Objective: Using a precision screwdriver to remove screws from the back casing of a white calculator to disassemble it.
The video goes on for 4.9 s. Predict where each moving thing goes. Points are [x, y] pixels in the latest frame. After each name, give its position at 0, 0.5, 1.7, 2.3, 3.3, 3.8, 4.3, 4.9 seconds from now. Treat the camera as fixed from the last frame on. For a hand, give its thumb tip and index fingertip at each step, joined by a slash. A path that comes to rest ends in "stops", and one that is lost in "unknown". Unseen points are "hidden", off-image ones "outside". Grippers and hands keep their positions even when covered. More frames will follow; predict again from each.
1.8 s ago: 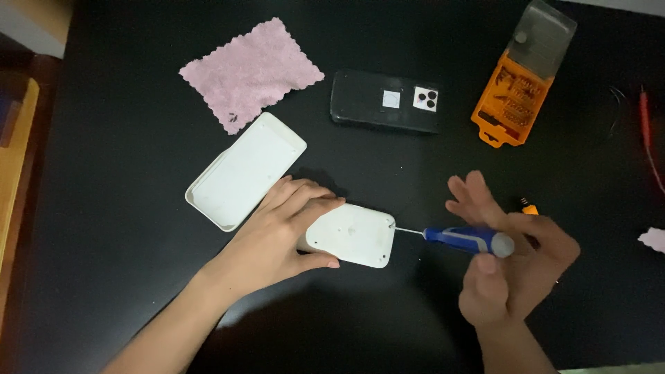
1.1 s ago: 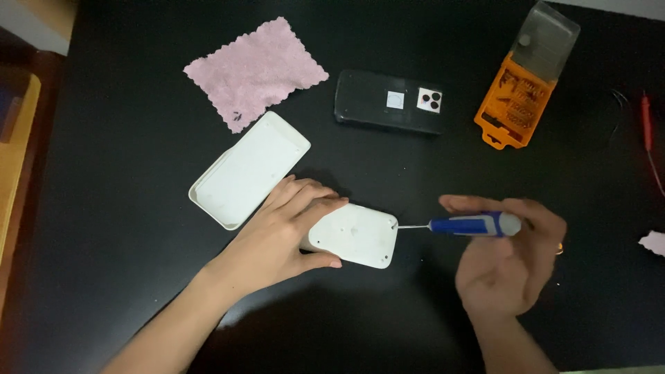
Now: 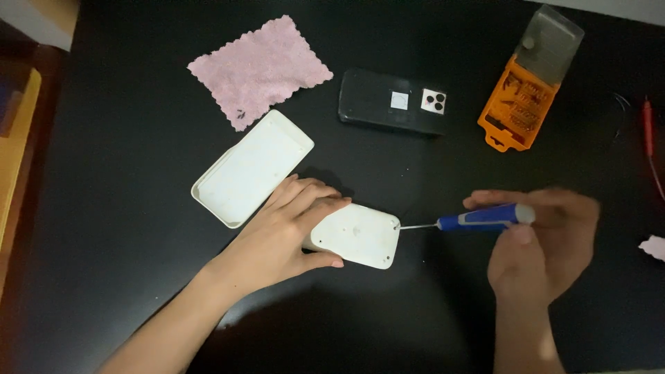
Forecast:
blue and grey screwdriver: [468, 220] [465, 224] [470, 253] [480, 251] [477, 250] [477, 248] [475, 248] [442, 237]
right hand: [518, 219]/[542, 192] [507, 234]/[511, 207] [482, 286]/[479, 234] [472, 268]/[471, 248] [481, 270]/[481, 246] [484, 271]/[482, 244] [477, 270]/[476, 243] [436, 233]/[488, 250]

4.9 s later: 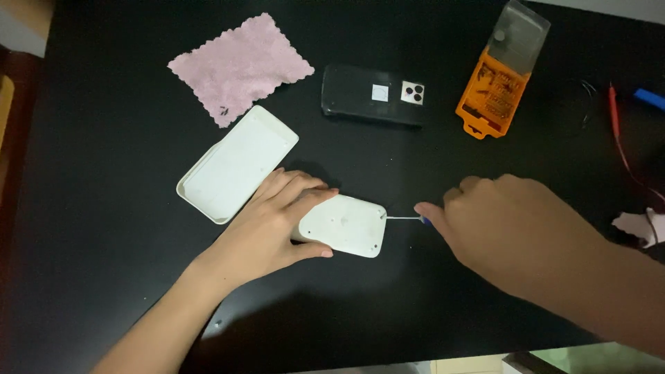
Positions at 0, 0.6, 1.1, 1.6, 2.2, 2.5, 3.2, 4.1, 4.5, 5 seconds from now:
blue and grey screwdriver: [426, 220] [426, 223] [436, 223] [412, 218] [394, 228] [385, 220] [394, 213] [400, 225] [453, 172] [443, 175]
tiny dark screw: [382, 216] [382, 216] [382, 216] [382, 216] hidden hidden hidden hidden [218, 98] [225, 105]
left hand: [328, 255]/[337, 193] [328, 253]/[336, 193] [328, 253]/[336, 193] [328, 255]/[334, 194] [329, 259]/[333, 197] [329, 258]/[331, 199] [324, 261]/[334, 200] [323, 226]/[339, 227] [218, 101]/[212, 100] [221, 104]/[218, 104]
right hand: [420, 217]/[470, 230] [426, 238]/[460, 233] [446, 233]/[463, 227] [395, 232]/[394, 212] [395, 234]/[390, 218] [387, 228]/[387, 214] [387, 232]/[379, 214] [373, 240]/[363, 228] [433, 173]/[414, 177] [423, 173]/[411, 173]

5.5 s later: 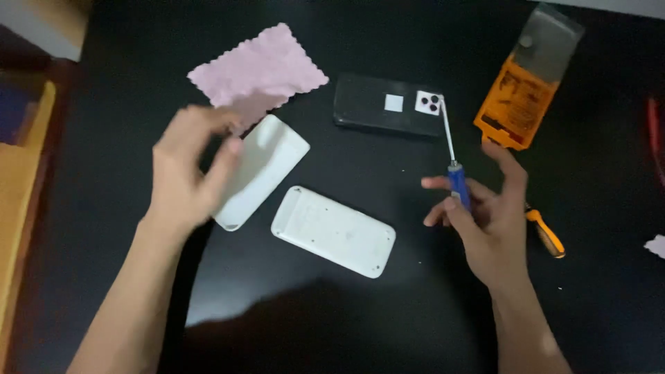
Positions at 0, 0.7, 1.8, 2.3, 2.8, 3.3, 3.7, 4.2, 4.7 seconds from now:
blue and grey screwdriver: [458, 182] [480, 243] [441, 244] [429, 262] [428, 251] [426, 252] [425, 252] [445, 268] hidden
left hand: [235, 139]/[240, 129] [375, 260]/[364, 197] [381, 261]/[369, 194] [383, 259]/[366, 194] [380, 263]/[370, 197] [467, 272]/[489, 264] [491, 296]/[464, 260] [448, 266]/[486, 258] [428, 247]/[462, 254]
right hand: [449, 199]/[479, 147] [469, 246]/[460, 231] [420, 255]/[433, 226] [395, 274]/[422, 247] [412, 257]/[395, 233] [428, 256]/[401, 224] [422, 254]/[427, 237] [389, 277]/[400, 230] [420, 257]/[397, 243]

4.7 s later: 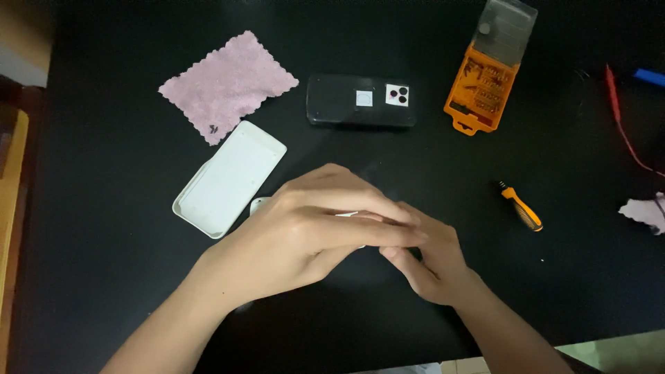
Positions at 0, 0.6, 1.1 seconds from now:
left hand: [386, 232]/[417, 234] [393, 232]/[423, 222] [386, 236]/[426, 217]
right hand: [390, 244]/[369, 233] [388, 240]/[379, 212] [382, 243]/[394, 249]

